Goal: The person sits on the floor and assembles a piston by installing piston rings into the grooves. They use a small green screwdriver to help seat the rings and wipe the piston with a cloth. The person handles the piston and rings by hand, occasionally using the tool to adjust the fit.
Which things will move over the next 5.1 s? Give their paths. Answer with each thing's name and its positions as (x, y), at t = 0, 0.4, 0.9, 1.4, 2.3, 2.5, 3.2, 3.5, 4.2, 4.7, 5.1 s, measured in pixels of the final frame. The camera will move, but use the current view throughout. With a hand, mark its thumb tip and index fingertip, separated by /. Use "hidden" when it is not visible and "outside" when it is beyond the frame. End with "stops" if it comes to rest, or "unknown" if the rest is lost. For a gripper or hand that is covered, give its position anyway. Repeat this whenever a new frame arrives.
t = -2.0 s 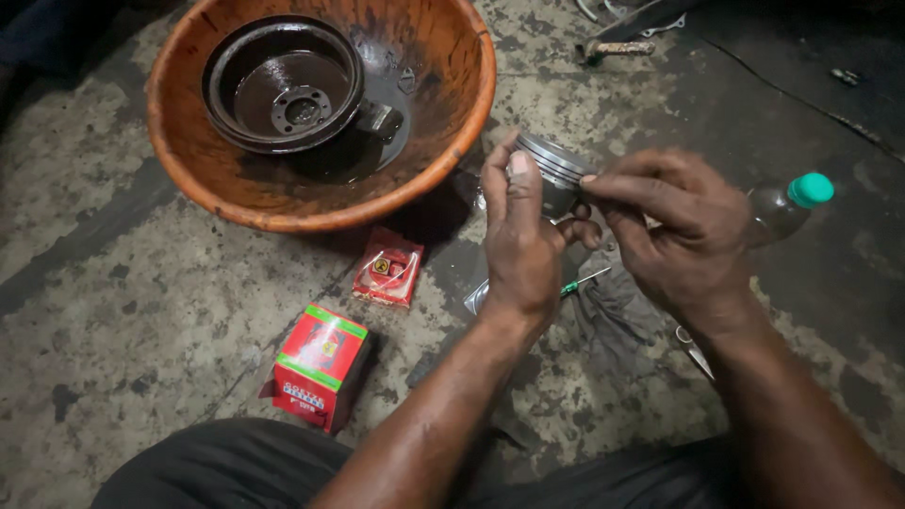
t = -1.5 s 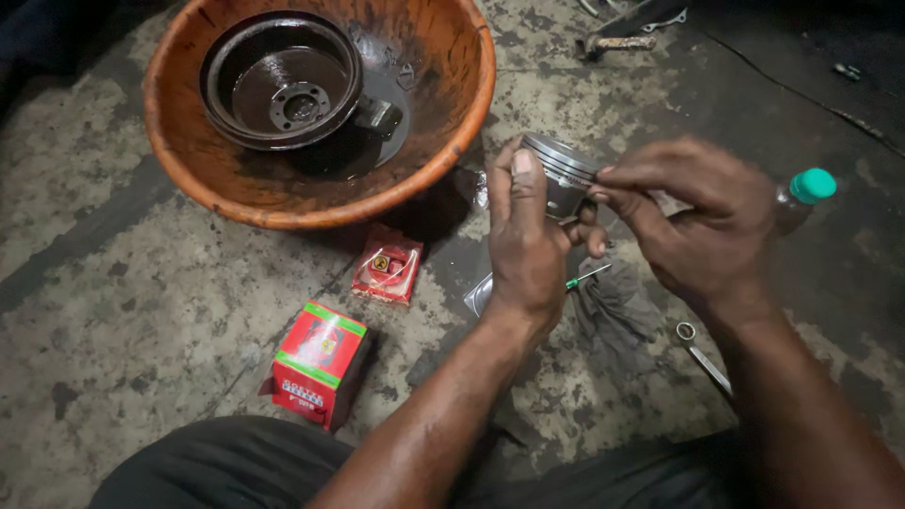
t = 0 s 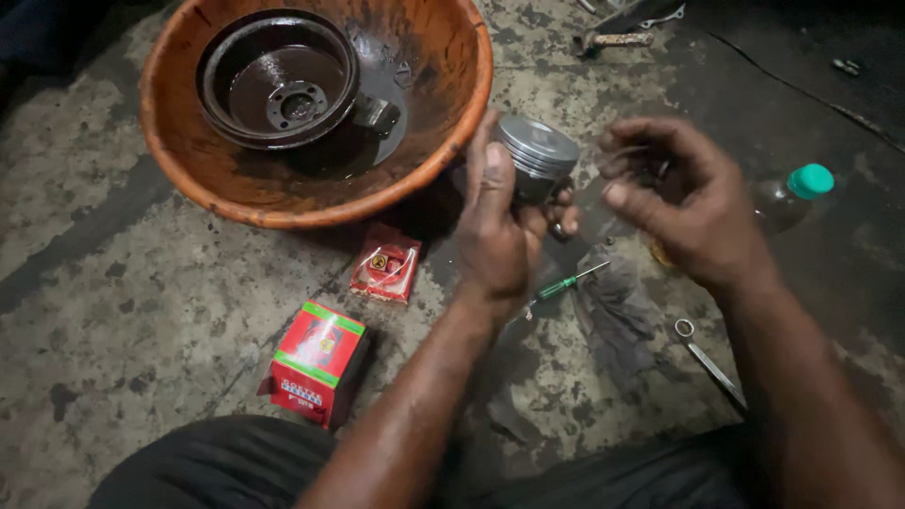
silver piston: (534, 157) (583, 197) (566, 257) (559, 251) (573, 259) stops
thin dark piston ring: hidden hidden (496, 299) (500, 293) (473, 273) (468, 270) (467, 267) (469, 241) (495, 191) (486, 186) (488, 195)
silver-edged piston ring: hidden hidden hidden hidden hidden hidden (499, 299) (535, 270) (511, 286) (495, 297) hidden
left hand: (490, 154)/(505, 114) (541, 175)/(540, 135) (491, 263)/(496, 253) (501, 262)/(509, 259) (460, 253)/(465, 245) (456, 247)/(462, 239) (458, 238)/(458, 230) (452, 216)/(454, 215) (488, 161)/(495, 153) (484, 157)/(493, 147) (481, 167)/(490, 153)
right hand: (605, 194)/(615, 137) (571, 230)/(598, 139) (567, 290)/(559, 229) (544, 264)/(538, 227) (508, 288)/(499, 254) (514, 286)/(518, 278) (516, 273)/(507, 267) (548, 241)/(538, 236) (524, 228)/(520, 234) (505, 287)/(487, 272) (493, 281)/(500, 265)

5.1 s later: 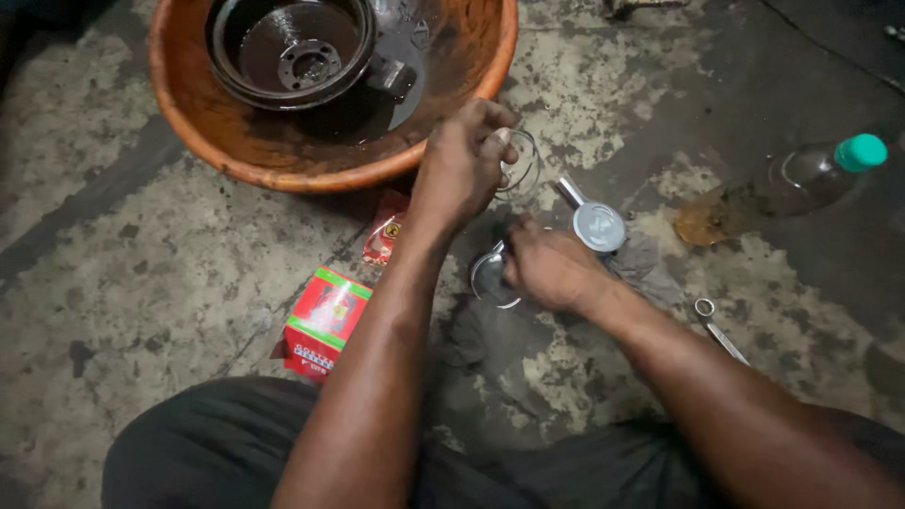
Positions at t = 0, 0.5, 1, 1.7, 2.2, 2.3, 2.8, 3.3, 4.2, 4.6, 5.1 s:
silver piston: (600, 228) (600, 228) (600, 228) (600, 228) (600, 228) (600, 228) (600, 228) (597, 226) (607, 185) (597, 161) (600, 146)
thin steel piston ring: (498, 279) (580, 237) (568, 236) (566, 222) (592, 193) (609, 244) (669, 237) (696, 244) (752, 259) (658, 160) hidden
thin dark piston ring: (511, 161) (505, 271) (520, 275) stops
left hand: (502, 134)/(512, 119) (505, 254)/(513, 240) (521, 228)/(538, 220) (537, 197)/(537, 210) (504, 166)/(503, 174) (499, 158)/(501, 167) (508, 241)/(513, 230) (529, 210)/(535, 200) (565, 184)/(573, 167) (552, 152)/(554, 152) (545, 114)/(562, 146)
right hand: (509, 256)/(516, 239) (603, 216)/(607, 225) (599, 223)/(600, 230) (600, 192)/(591, 197) (618, 196)/(610, 200) (623, 204)/(612, 208) (624, 206)/(626, 193) (589, 263)/(600, 207) (677, 239)/(684, 177) (633, 179)/(624, 140) (594, 202)/(601, 128)

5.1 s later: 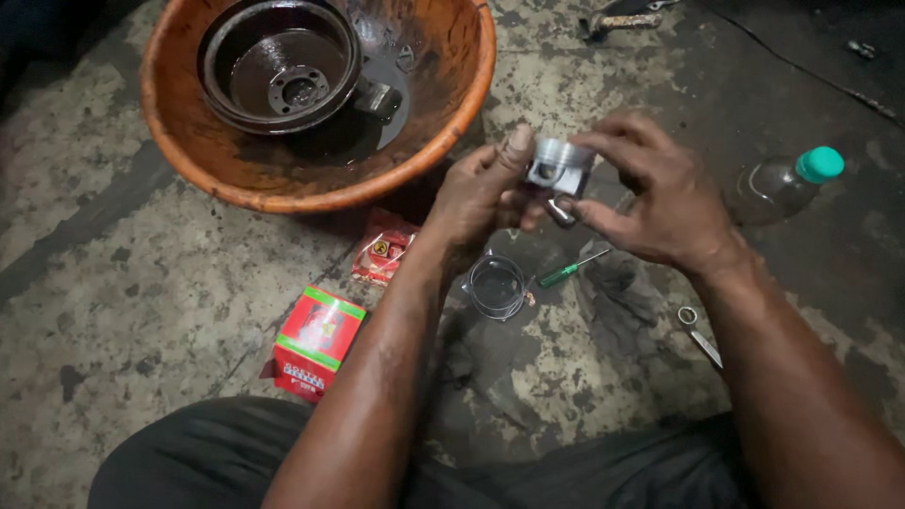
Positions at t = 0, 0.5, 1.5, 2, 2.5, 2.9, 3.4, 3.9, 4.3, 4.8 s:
silver piston: (560, 167) (557, 160) (561, 186) (565, 189) (554, 184) (551, 185) (538, 169) (551, 185) (561, 203) (560, 208)
thin steel piston ring: hidden hidden (577, 213) (569, 204) (554, 195) (551, 191) (538, 171) (554, 163) (556, 183) (555, 192)
left hand: (522, 134)/(542, 163) (543, 152)/(548, 149) (509, 159)/(547, 142) (518, 161)/(555, 142) (510, 159)/(543, 140) (504, 157)/(540, 140) (476, 150)/(517, 125) (501, 149)/(557, 134) (543, 192)/(568, 167) (547, 204)/(568, 183)
right hand: (574, 216)/(578, 146) (580, 183)/(569, 166) (613, 185)/(603, 170) (599, 179)/(593, 162) (590, 174)/(584, 156) (592, 173)/(585, 155) (553, 217)/(562, 137) (586, 238)/(582, 155) (606, 202)/(604, 184) (598, 216)/(603, 202)

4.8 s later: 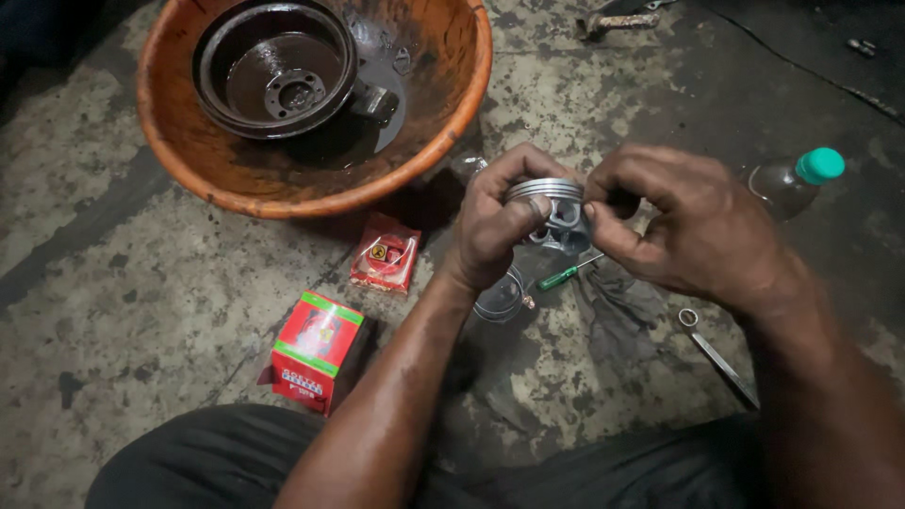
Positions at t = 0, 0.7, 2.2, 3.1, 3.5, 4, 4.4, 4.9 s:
silver piston: (552, 212) (558, 224) (556, 216) (523, 204) (522, 194) (577, 200) (602, 187) (594, 207)
left hand: (539, 208)/(561, 186) (552, 220)/(569, 205) (532, 209)/(561, 201) (474, 183)/(517, 172) (478, 168)/(516, 155) (567, 181)/(581, 174) (555, 179)/(557, 159) (556, 211)/(546, 198)
right hand: (591, 218)/(596, 205) (606, 226)/(609, 220) (610, 223)/(598, 190) (580, 227)/(578, 190) (582, 228)/(584, 158) (588, 235)/(594, 177) (610, 229)/(621, 171) (600, 242)/(606, 179)

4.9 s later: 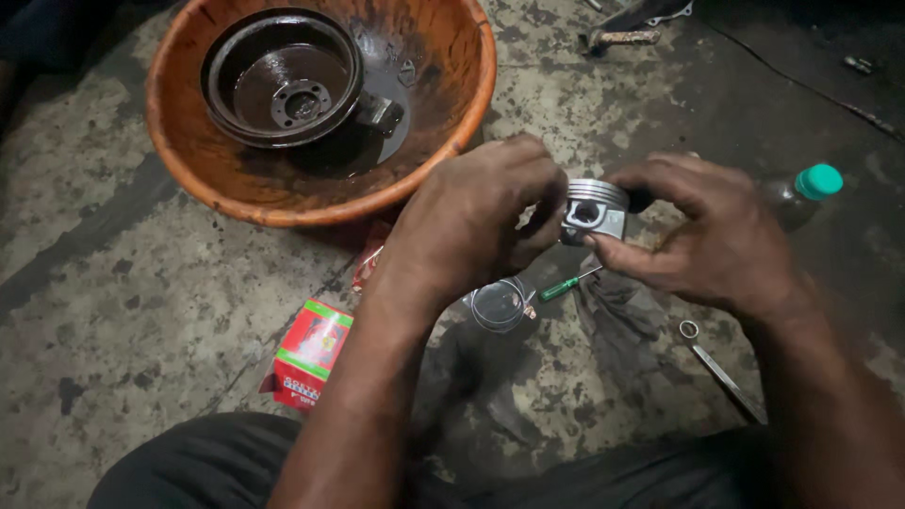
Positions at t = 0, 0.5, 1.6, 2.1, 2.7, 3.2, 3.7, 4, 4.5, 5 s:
silver piston: (594, 212) (588, 220) (589, 227) (603, 189) (593, 187) (607, 193) (611, 200) (611, 197) (602, 191) (516, 155)
left hand: (556, 215)/(546, 202) (550, 223)/(559, 198) (542, 228)/(543, 207) (544, 175)/(533, 149) (591, 203)/(584, 170) (600, 210)/(605, 181) (604, 215)/(599, 180) (605, 216)/(602, 181) (597, 207)/(604, 185) (497, 147)/(519, 131)
right hand: (599, 246)/(606, 185) (596, 253)/(598, 198) (611, 262)/(617, 197) (621, 223)/(641, 165) (636, 200)/(621, 168) (634, 216)/(616, 158) (654, 193)/(617, 151) (639, 207)/(617, 157) (626, 211)/(620, 161) (588, 202)/(596, 179)

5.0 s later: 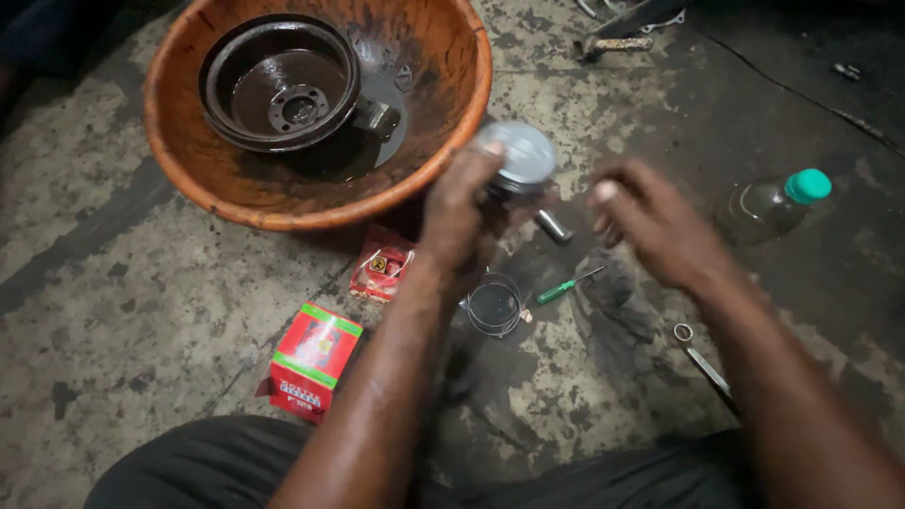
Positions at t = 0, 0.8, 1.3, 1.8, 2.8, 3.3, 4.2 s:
silver piston: (515, 160) (508, 164) (509, 162) (523, 164) (534, 173) (534, 174) (557, 199)
silver-edged piston ring: hidden hidden (571, 261) (576, 228) (589, 149) (583, 146) hidden
left hand: (495, 151)/(517, 136) (448, 130)/(510, 128) (452, 118)/(536, 138) (465, 119)/(548, 139) (483, 125)/(559, 151) (478, 122)/(560, 151) (516, 150)/(558, 137)
right hand: (585, 206)/(593, 184) (509, 292)/(506, 284) (570, 231)/(561, 233) (613, 178)/(592, 159) (598, 189)/(582, 154) (590, 192)/(580, 152) (559, 261)/(558, 147)

